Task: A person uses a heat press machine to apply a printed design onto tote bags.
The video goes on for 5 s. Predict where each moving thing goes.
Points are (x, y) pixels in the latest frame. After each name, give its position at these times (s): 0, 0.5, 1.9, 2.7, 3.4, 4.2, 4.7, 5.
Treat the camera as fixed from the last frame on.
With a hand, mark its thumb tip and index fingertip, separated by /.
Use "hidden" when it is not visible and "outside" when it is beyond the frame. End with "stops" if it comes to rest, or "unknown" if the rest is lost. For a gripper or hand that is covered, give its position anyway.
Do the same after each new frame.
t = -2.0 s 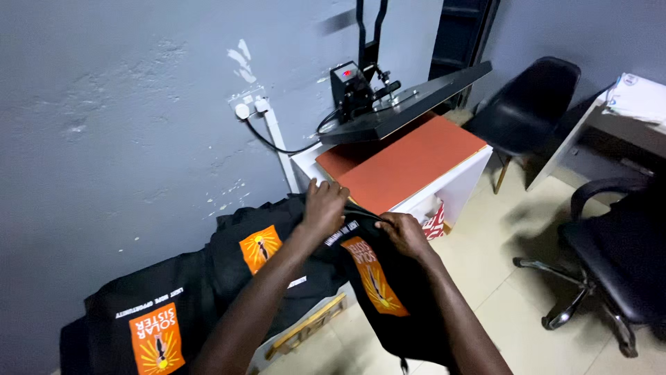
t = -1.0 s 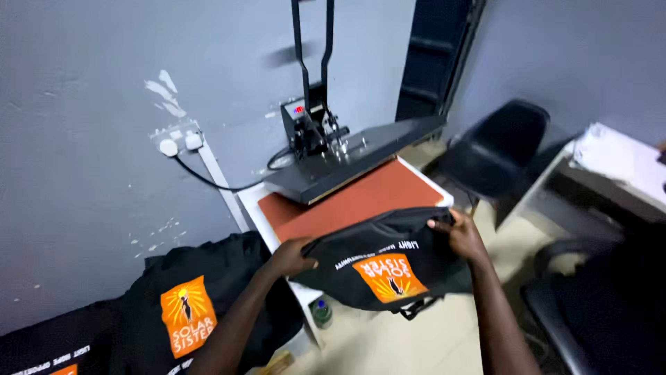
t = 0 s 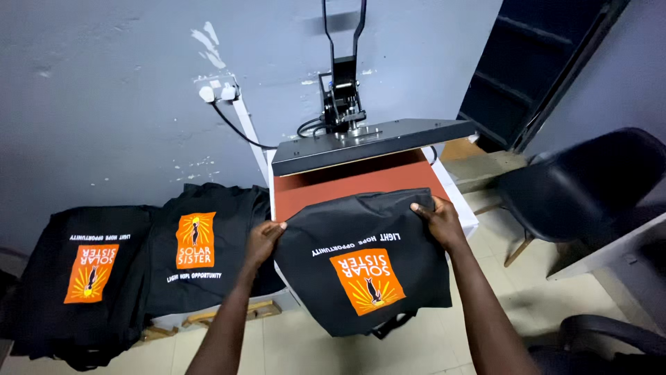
black tote bag with orange logo: (364, 262) (369, 246) (377, 271) (385, 226) (387, 221) (393, 218) (378, 215) (381, 213)
left hand: (287, 226)/(284, 226) (305, 217)/(297, 231) (326, 229)/(323, 230) (303, 209)/(295, 213) (334, 274)/(314, 272) (314, 233)/(305, 236) (308, 242)/(299, 249) (309, 233)/(304, 238)
right hand: (409, 205)/(414, 208) (425, 194)/(427, 193) (461, 247)/(459, 241) (404, 193)/(417, 168) (445, 207)/(461, 200) (462, 193)/(470, 192) (446, 208)/(469, 209) (462, 221)/(465, 232)

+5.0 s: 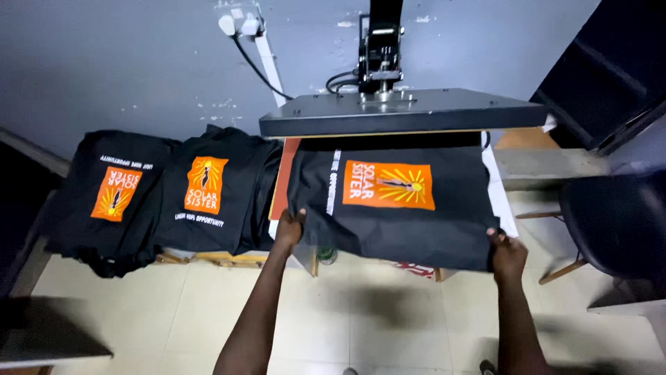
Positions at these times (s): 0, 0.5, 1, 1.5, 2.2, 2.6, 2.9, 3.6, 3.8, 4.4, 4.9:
black tote bag with orange logo: (391, 200) (390, 194) (392, 181) (390, 181) (388, 182) (384, 177) (388, 178) (450, 219) stops
heat press lid with lever handle: (395, 110) (395, 110) (395, 110) (395, 110) (395, 110) (395, 110) (395, 110) (395, 110) (395, 110) (377, 106) (388, 139)
left hand: (305, 205)/(301, 208) (300, 209)/(299, 211) (298, 197)/(297, 199) (307, 229)/(296, 222) (294, 215)/(290, 216) (319, 209)/(309, 191) (318, 216)/(308, 199) (389, 243)/(386, 211) (385, 107)/(396, 70) outside (396, 36)/(388, 36)
right hand: (491, 230)/(492, 243) (478, 240)/(483, 255) (488, 207)/(492, 208) (486, 203)/(499, 206) (483, 220)/(503, 219) (423, 207)/(442, 198) (424, 218)/(445, 204) (408, 196)/(414, 183) (407, 117)/(403, 92) outside (393, 42)/(398, 37)

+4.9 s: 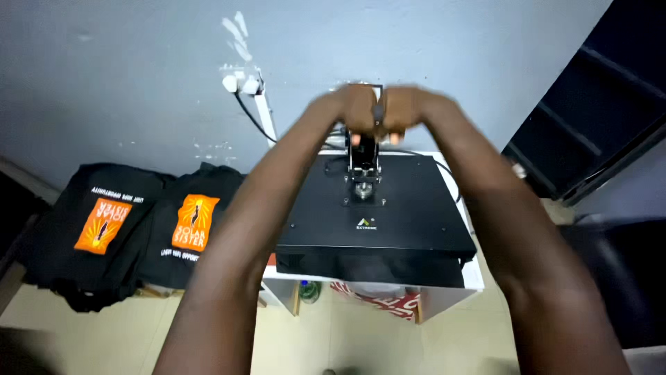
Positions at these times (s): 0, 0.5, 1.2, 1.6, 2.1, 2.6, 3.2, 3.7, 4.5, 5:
heat press lid with lever handle: (369, 208) (363, 211) (358, 216) (363, 216) stops
left hand: (375, 136)/(369, 133) (364, 229)/(361, 230) (357, 249)/(351, 250) (360, 258)/(354, 253) (355, 249)/(349, 253) (361, 246)/(352, 245) (360, 248)/(355, 242) (358, 257)/(353, 254) (353, 235)/(345, 215) (357, 191)/(350, 209)
right hand: (372, 142)/(377, 136) (356, 233)/(366, 232) (356, 262)/(363, 256) (361, 258)/(364, 257) (360, 258)/(367, 254) (357, 243)/(361, 247) (359, 249)/(362, 246) (357, 244)/(362, 246) (363, 228)/(369, 209) (366, 188)/(368, 208)

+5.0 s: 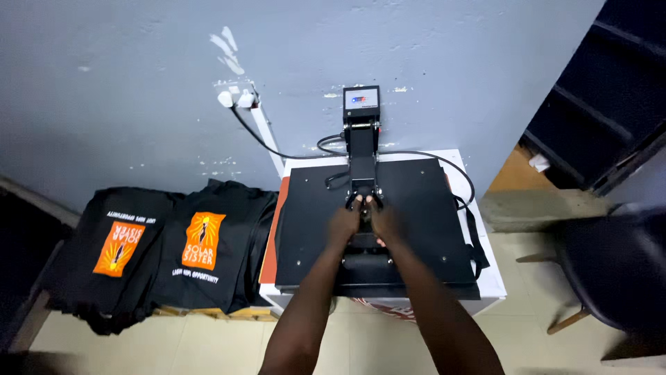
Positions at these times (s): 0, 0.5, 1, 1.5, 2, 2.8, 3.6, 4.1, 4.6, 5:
black tote bag with orange logo: (375, 293) (375, 293) (375, 293) (375, 293) (375, 293) (375, 293) (375, 293) (375, 293) (374, 243) (381, 274)
heat press lid with lever handle: (366, 221) (372, 223) (372, 220) (369, 208) (374, 193) (378, 185) (381, 164) stops
left hand: (358, 198)/(352, 217) (370, 188)/(361, 205) (368, 186)/(360, 192) (362, 96)/(359, 104) outside (349, 3)/outside (363, 158)/(362, 140) (368, 300)/(375, 270) (375, 281)/(380, 265) (364, 311)/(376, 310)
right hand: (366, 195)/(370, 215) (364, 183)/(372, 197) (363, 196)/(381, 198) (340, 118)/(363, 111) (381, 15)/outside outside (360, 146)/(364, 142) (370, 285)/(368, 283) (389, 284)/(384, 267) (381, 314)/(382, 319)

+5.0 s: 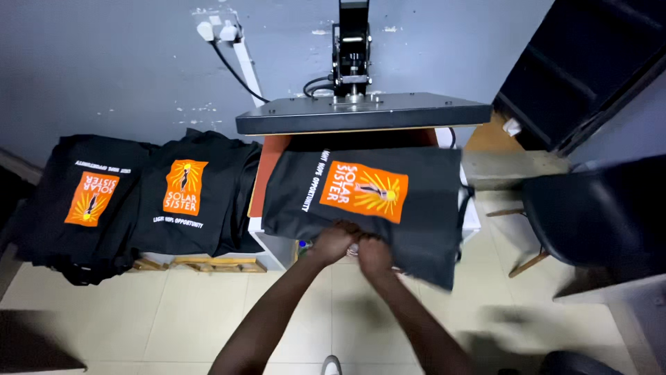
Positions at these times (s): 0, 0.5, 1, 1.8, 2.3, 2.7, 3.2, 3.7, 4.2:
black tote bag with orange logo: (366, 203) (351, 218) (339, 213) (318, 226) (269, 241) (159, 254) (81, 222) outside outside
left hand: (350, 239)/(361, 238) (269, 227)/(278, 224) (271, 231)/(265, 225) (247, 226)/(242, 218) (168, 220)/(175, 231) (53, 242)/(59, 242) outside outside outside
right hand: (366, 246)/(366, 251) (326, 232)/(334, 227) (390, 190)/(404, 192) (391, 223)/(389, 209) (338, 193)/(334, 197) (233, 192)/(234, 191) (187, 185)/(191, 190) (92, 183)/(100, 194) (67, 186)/(81, 196)

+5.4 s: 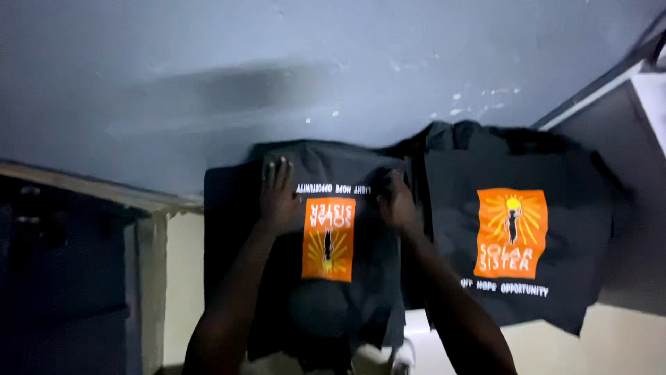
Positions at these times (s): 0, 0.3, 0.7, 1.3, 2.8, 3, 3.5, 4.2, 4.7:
black tote bag with orange logo: (512, 235) (512, 235) (512, 235) (512, 235) outside outside outside outside outside
left hand: (297, 194)/(291, 164) (305, 194)/(295, 163) (309, 189)/(304, 162) (456, 247)/(461, 219) (637, 333)/(584, 263) (597, 327)/(613, 278) outside outside outside
right hand: (376, 193)/(389, 170) (372, 201)/(384, 173) (371, 202)/(385, 178) (465, 252)/(475, 229) (600, 240)/(594, 231) (656, 250)/(630, 241) outside outside outside

